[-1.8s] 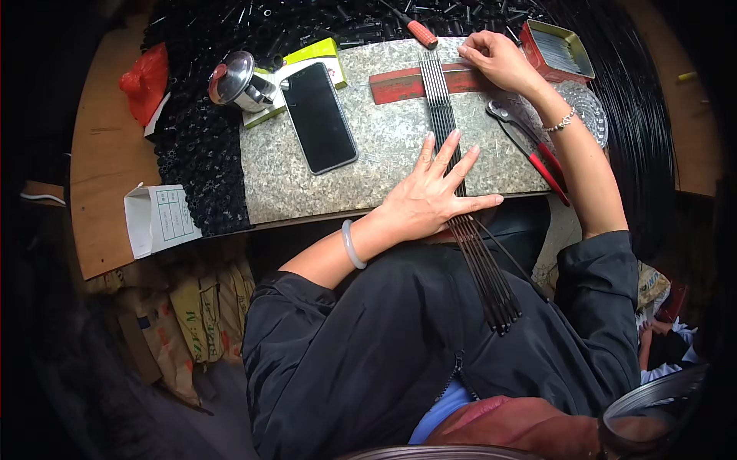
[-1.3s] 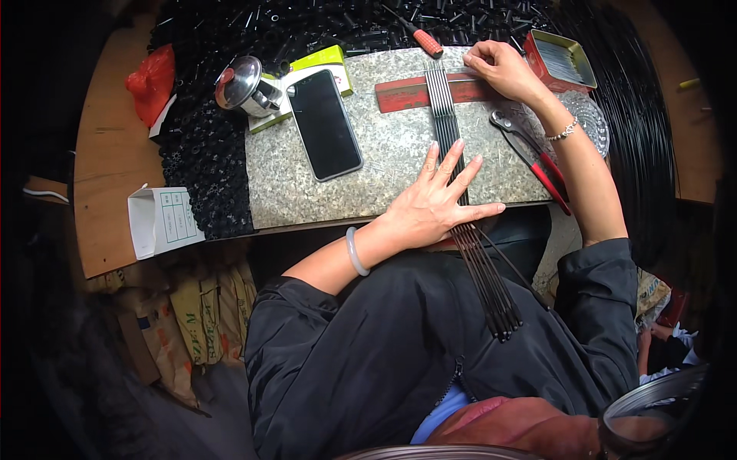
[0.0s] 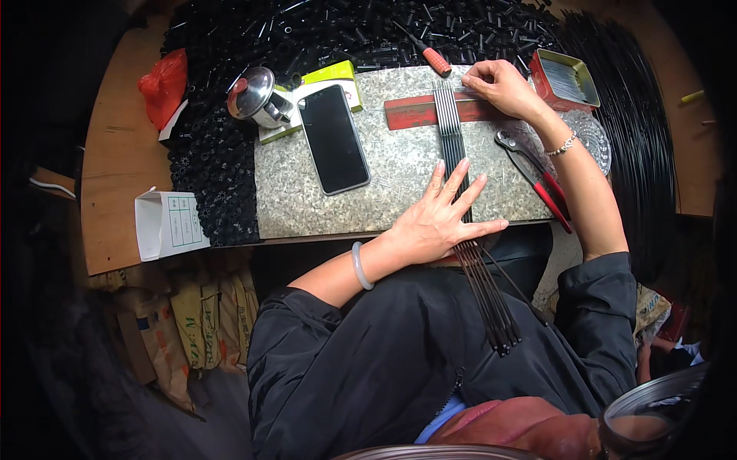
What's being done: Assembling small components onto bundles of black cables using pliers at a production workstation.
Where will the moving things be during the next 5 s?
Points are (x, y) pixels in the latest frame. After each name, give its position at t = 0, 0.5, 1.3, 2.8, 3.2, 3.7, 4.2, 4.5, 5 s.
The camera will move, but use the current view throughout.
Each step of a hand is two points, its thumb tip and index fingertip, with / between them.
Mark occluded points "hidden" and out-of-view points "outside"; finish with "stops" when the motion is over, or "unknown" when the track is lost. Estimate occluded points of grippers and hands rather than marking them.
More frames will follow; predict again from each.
bundle of thin black rods: (465, 224) (466, 224) (466, 225) (486, 214) (488, 221) (485, 230) stops
thin silver wire: (463, 91) (453, 88) (446, 87) hidden hidden hidden hidden hidden hidden
thin silver wire: hidden hidden hidden hidden (563, 281) (550, 295) (551, 297) (555, 292) (535, 300)
right hand: (463, 79)/(472, 86) (458, 78)/(463, 83) (451, 82)/(454, 85) (594, 84)/(590, 76) (587, 277)/(593, 276) (578, 293)/(582, 295) (574, 296)/(578, 297) (581, 290)/(587, 290) (557, 299)/(562, 296)

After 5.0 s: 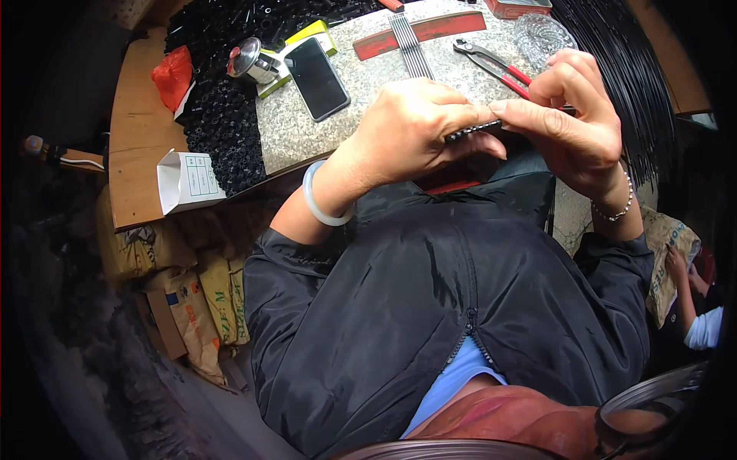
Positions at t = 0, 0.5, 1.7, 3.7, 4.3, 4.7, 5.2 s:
bundle of thin black rods: (420, 78) (417, 78) hidden (478, 167) (480, 225) (470, 236) (468, 237)
thin silver wire: (489, 124) (470, 131) hidden hidden (486, 120) (456, 125) (467, 123)
black stepped plastic cap: hidden hidden hidden hidden (379, 42) (362, 134) (380, 125)
slim black plastic sleeve: hidden hidden hidden hidden (420, 45) (386, 130) (408, 124)
left hand: (489, 152)/(484, 118) (497, 160)/(486, 122) (453, 161)/(449, 137) outside (413, 49)/(427, 41) (390, 126)/(408, 117) (401, 119)/(423, 106)
right hand: (521, 129)/(510, 106) (506, 179)/(527, 75) (434, 167)/(424, 102) (467, 121)/(450, 144) (474, 144)/(469, 147) (466, 153)/(461, 154) (460, 157)/(452, 155)

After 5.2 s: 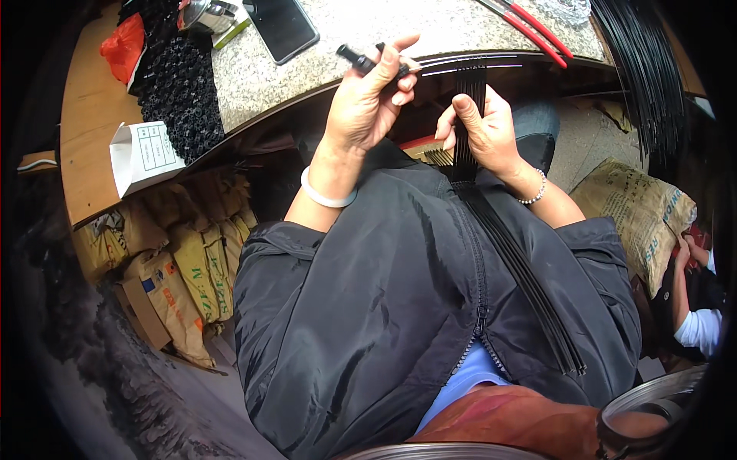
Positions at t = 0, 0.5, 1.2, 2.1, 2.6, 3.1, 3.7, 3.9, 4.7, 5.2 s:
thin silver wire: (470, 69) (461, 72) (463, 71) (470, 67) (470, 68) (464, 68) (456, 67) (441, 75) (447, 61) (449, 61)
black stepped plastic cap: (356, 59) (382, 46) (380, 53) (370, 82) (379, 81) (384, 68) (379, 65) (378, 61) (441, 32) (439, 34)
slim black plastic sleeve: (391, 58) (419, 42) (427, 44) (436, 52) (439, 55) (439, 53) (437, 56) (434, 55) hidden hidden
left hand: (384, 49)/(410, 38) (421, 43)/(433, 55) (432, 52)/(436, 56) (412, 74)/(430, 61) (439, 80)/(439, 56) (434, 75)/(437, 65) (430, 75)/(431, 64) (428, 75)/(427, 66) (431, 15)/(445, 16) (436, 27)/(439, 26)
right hand: (459, 96)/(446, 96) (453, 99)/(442, 103) (452, 99)/(441, 102) (449, 100)/(437, 91) (461, 95)/(436, 101) (467, 90)/(432, 102) (469, 84)/(424, 115) (464, 80)/(425, 125) (464, 79)/(443, 122) (467, 77)/(443, 121)

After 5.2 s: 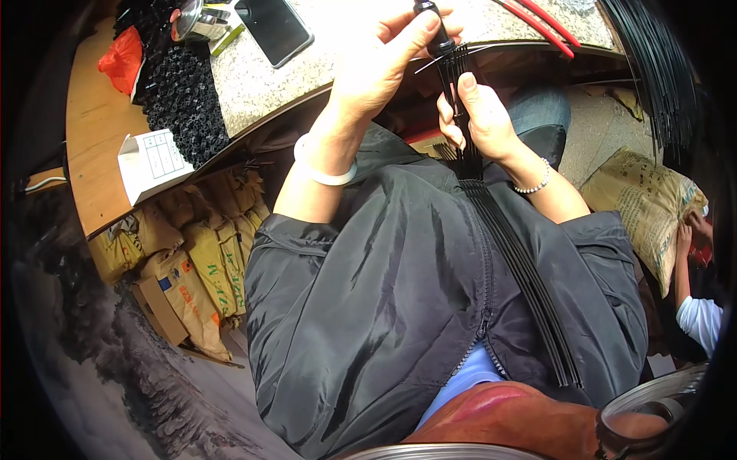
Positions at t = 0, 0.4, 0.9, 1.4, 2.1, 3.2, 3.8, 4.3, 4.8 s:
bundle of thin black rods: (473, 190) (474, 190) (475, 188) (471, 183) (449, 64) (417, 59) (416, 56) (413, 58) (412, 60)
thin silver wire: (447, 55) (450, 58) (460, 62) (460, 61) hidden hidden hidden hidden hidden
black stepped plastic cap: (434, 28) (427, 21) (443, 29) (469, 28) outside outside outside outside outside
left hand: (429, 22)/(434, 19) (438, 40)/(450, 32) (460, 78)/(458, 31) (469, 80)/(471, 40) (403, 10)/(452, 5) (420, 22)/(411, 7) (420, 20)/(413, 1) (418, 25)/(400, 4) (420, 23)/(405, 1)
right hand: (466, 72)/(445, 118) (468, 76)/(446, 124) (479, 75)/(453, 122) (492, 75)/(466, 122) (468, 30)/(439, 62) (441, 48)/(431, 39) (427, 38)/(414, 36) (422, 40)/(409, 32) (416, 39)/(407, 39)

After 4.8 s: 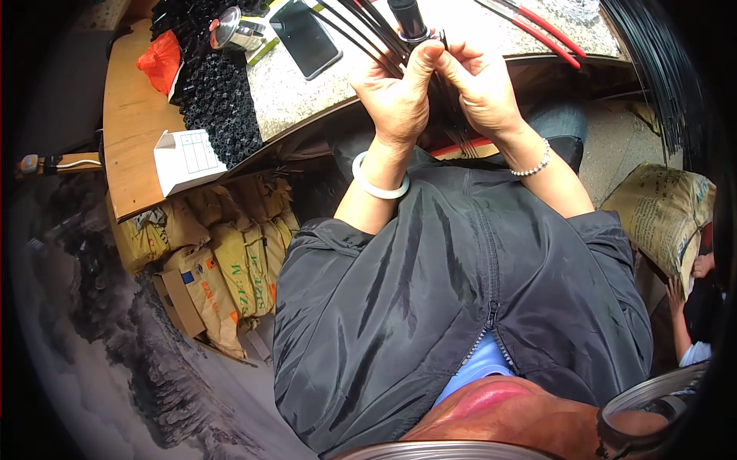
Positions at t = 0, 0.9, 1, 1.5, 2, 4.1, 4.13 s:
left hand: (432, 42)/(419, 22) (400, 47)/(411, 36) (407, 46)/(412, 34) (407, 56)/(406, 29) (393, 53)/(399, 35) stops
right hand: (432, 56)/(424, 56) (429, 59)/(419, 55) (432, 61)/(422, 56) (429, 68)/(422, 58) (421, 74)/(419, 58) (429, 66)/(423, 59) (432, 67)/(426, 60)

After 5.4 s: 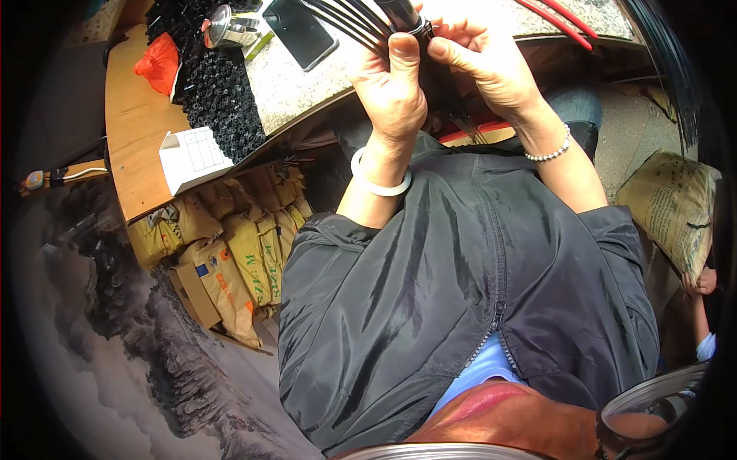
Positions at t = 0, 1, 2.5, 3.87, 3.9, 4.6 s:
bundle of thin black rods: (424, 67) (427, 63) (361, 60) (353, 49) (352, 48) (360, 48)
black stepped plastic cap: (400, 13) (407, 10) (334, 34) (355, 16) (354, 15) (363, 18)
red-handled pliers: (557, 16) (557, 16) (557, 16) (499, 97) (494, 97) (485, 89)
left hand: (399, 32)/(414, 23) (390, 32)/(413, 2) (406, 26)/outside (410, 19)/outside (412, 21)/outside (418, 40)/(437, 10)
right hand: (435, 46)/(429, 40) (430, 53)/(410, 36) (458, 41)/(461, 50) (557, 156)/(550, 135) (558, 185)/(536, 155) (534, 172)/(499, 125)

